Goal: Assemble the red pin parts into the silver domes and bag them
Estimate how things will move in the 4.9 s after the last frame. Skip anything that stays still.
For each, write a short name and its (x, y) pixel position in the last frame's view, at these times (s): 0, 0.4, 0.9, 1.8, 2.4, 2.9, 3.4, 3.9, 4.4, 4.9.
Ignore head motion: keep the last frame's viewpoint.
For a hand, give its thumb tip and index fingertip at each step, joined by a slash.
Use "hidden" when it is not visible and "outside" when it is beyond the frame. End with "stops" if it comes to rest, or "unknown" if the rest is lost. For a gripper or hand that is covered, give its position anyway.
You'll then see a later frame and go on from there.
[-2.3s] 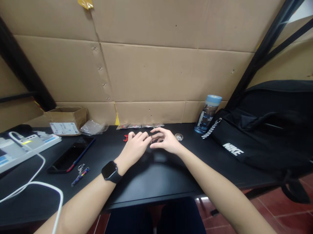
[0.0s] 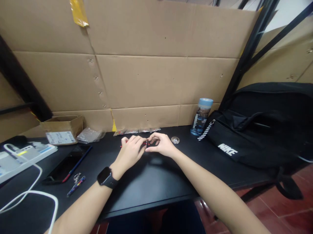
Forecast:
silver metal dome: (147, 144) (147, 142) (146, 142) (145, 145) (153, 148) stops
silver metal dome: (175, 140) (175, 140) (175, 140) (175, 140) (175, 140) (175, 139) (174, 139) (170, 137) (147, 140) (145, 142)
red pin part: (147, 143) (148, 143) (147, 144) (148, 144) (155, 146) (155, 143) (155, 143) (155, 143) hidden hidden
red pin part: hidden hidden hidden hidden hidden hidden hidden (129, 140) (142, 142) (144, 144)
left hand: (145, 146)/(146, 142) (147, 148)/(147, 138) (148, 149)/(146, 139) (148, 150)/(146, 141) (132, 146)/(135, 143) (128, 150)/(130, 147) (126, 150)/(127, 151) (127, 140)/(130, 139) (141, 143)/(141, 144) (143, 143)/(144, 144)
right hand: (146, 151)/(149, 142) (147, 150)/(150, 142) (149, 144)/(148, 144) (152, 141)/(152, 143) (157, 143)/(157, 145) (165, 142)/(164, 137) (175, 143)/(171, 137) (170, 142)/(167, 136) (149, 146)/(147, 135) (147, 148)/(145, 137)

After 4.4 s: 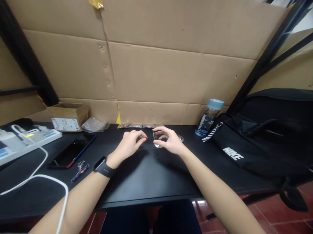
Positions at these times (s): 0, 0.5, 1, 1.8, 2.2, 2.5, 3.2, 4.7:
silver metal dome: (154, 136) (152, 138) (152, 139) (151, 138) (151, 138) (151, 137) (151, 137) (154, 146)
red pin part: (147, 138) (149, 139) (150, 139) (149, 138) (149, 138) (149, 137) (148, 140) (152, 145)
left hand: (146, 139)/(146, 139) (149, 139)/(149, 140) (149, 137)/(149, 137) (148, 138)/(149, 138) (149, 138)/(150, 139) (147, 139)/(151, 136) (152, 143)/(152, 133) (154, 145)/(153, 145)
right hand: (155, 142)/(153, 131) (152, 145)/(151, 133) (153, 147)/(153, 134) (150, 145)/(153, 134) (151, 144)/(153, 133) (151, 143)/(155, 131) (153, 140)/(152, 139) (157, 142)/(155, 142)

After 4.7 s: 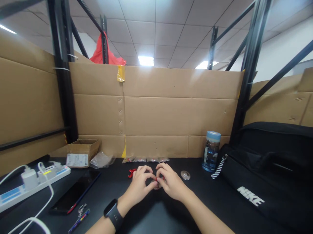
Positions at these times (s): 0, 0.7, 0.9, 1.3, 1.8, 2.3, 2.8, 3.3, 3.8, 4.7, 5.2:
silver metal dome: (157, 185) (152, 181) (152, 182) (152, 185) (151, 189) stops
red pin part: (156, 183) (151, 177) (151, 178) (151, 180) (151, 185) stops
left hand: (158, 183)/(157, 183) (151, 177)/(153, 177) (152, 178)/(153, 178) (151, 180)/(152, 181) (152, 185)/(152, 186) (152, 185)/(151, 186) (151, 185)/(150, 187) (152, 179)/(150, 180) (113, 170)/(110, 164) (102, 161)/(104, 155) (111, 168)/(111, 163)
right hand: (160, 179)/(158, 179) (167, 182)/(166, 179) (167, 184)/(165, 183) (163, 181)/(161, 176) (162, 181)/(162, 181) stops

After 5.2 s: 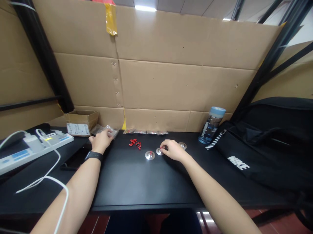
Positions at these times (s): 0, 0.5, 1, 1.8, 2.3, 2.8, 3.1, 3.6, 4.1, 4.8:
silver metal dome: (159, 151) (159, 151) (159, 151) (159, 152) (159, 152) (159, 152) (159, 152) (159, 146) (161, 143) (155, 142)
silver metal dome: (150, 155) (150, 155) (150, 155) (150, 155) (150, 155) (150, 155) (151, 155) (152, 153) (151, 143) (153, 142)
red pin part: (161, 150) (161, 150) (161, 149) (161, 149) (161, 149) (161, 149) (160, 149) (161, 144) (164, 141) (156, 142)
red pin part: (151, 153) (151, 153) (151, 153) (151, 153) (151, 153) (151, 153) (151, 152) (152, 151) (150, 141) (152, 140)
small clear plastic bag: (111, 133) (112, 132) (109, 131) (112, 132) (115, 120) (155, 143) stops
left hand: (113, 137)/(112, 133) (117, 137)/(113, 136) (109, 135)/(107, 132) (114, 135)/(109, 129) (123, 129)/(125, 121) (146, 143)/(154, 135) (153, 154)/(153, 154) (151, 151)/(152, 152) (149, 141)/(149, 142) (152, 141)/(150, 142)
right hand: (162, 149)/(161, 150) (162, 150)/(161, 150) (162, 150)/(161, 150) (162, 151)/(161, 151) (162, 151)/(161, 151) (162, 150)/(161, 150) (160, 151)/(160, 150) (162, 144)/(161, 145) (164, 142)/(164, 143) (157, 142)/(157, 144)

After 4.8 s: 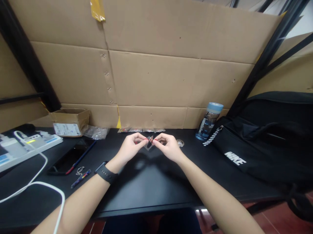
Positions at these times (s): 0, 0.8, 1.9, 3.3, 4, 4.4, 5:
silver metal dome: (152, 141) (150, 155) (150, 153) (164, 147) (162, 148) (161, 149) (157, 146)
silver metal dome: (149, 141) (149, 155) (149, 153) (163, 147) (161, 148) (161, 149) (156, 147)
red pin part: (153, 140) (152, 154) (152, 154) (168, 145) (164, 146) (163, 147) (159, 146)
red pin part: (148, 139) (148, 154) (147, 154) hidden hidden hidden hidden
small clear plastic bag: (149, 145) (149, 145) (149, 145) (155, 143) (154, 144) stops
left hand: (149, 140)/(147, 141) (148, 156)/(146, 155) (147, 156)/(144, 155) (155, 159)/(159, 152) (156, 165)/(160, 156) stops
right hand: (153, 141)/(154, 143) (153, 155)/(152, 154) (149, 163)/(147, 150) (166, 152)/(166, 147) (162, 153)/(160, 145) (162, 154)/(161, 149) (158, 151)/(160, 146)

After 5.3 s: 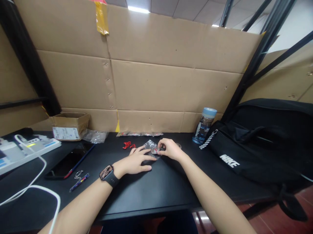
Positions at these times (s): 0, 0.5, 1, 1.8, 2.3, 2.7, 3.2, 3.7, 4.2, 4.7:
silver metal dome: (154, 150) (150, 147) (148, 147) (147, 148) (148, 148) (149, 147) (148, 151) (147, 154) (155, 145) hidden
silver metal dome: (154, 151) (150, 148) (147, 147) hidden hidden hidden hidden hidden hidden hidden
red pin part: (156, 150) (151, 147) (148, 145) hidden hidden hidden hidden hidden hidden hidden
small clear plastic bag: (151, 148) (148, 146) (148, 148) (146, 153) (146, 152) (149, 143) (148, 149) (147, 154) (155, 145) (167, 136)
left hand: (150, 169)/(157, 160) (148, 167)/(154, 159) (144, 170)/(154, 163) (140, 154)/(143, 150) (142, 152)/(141, 151) (142, 147)/(141, 149) (144, 150)/(145, 145) (148, 158)/(149, 153) (147, 156)/(150, 146) (146, 155)/(148, 150)
right hand: (159, 154)/(159, 149) (152, 149)/(155, 144) (151, 149)/(152, 144) (151, 154)/(151, 151) (152, 154)/(151, 151) (155, 147)/(156, 148) (154, 150)/(152, 145) (151, 152)/(148, 151) (158, 147)/(156, 145) (172, 139)/(167, 138)

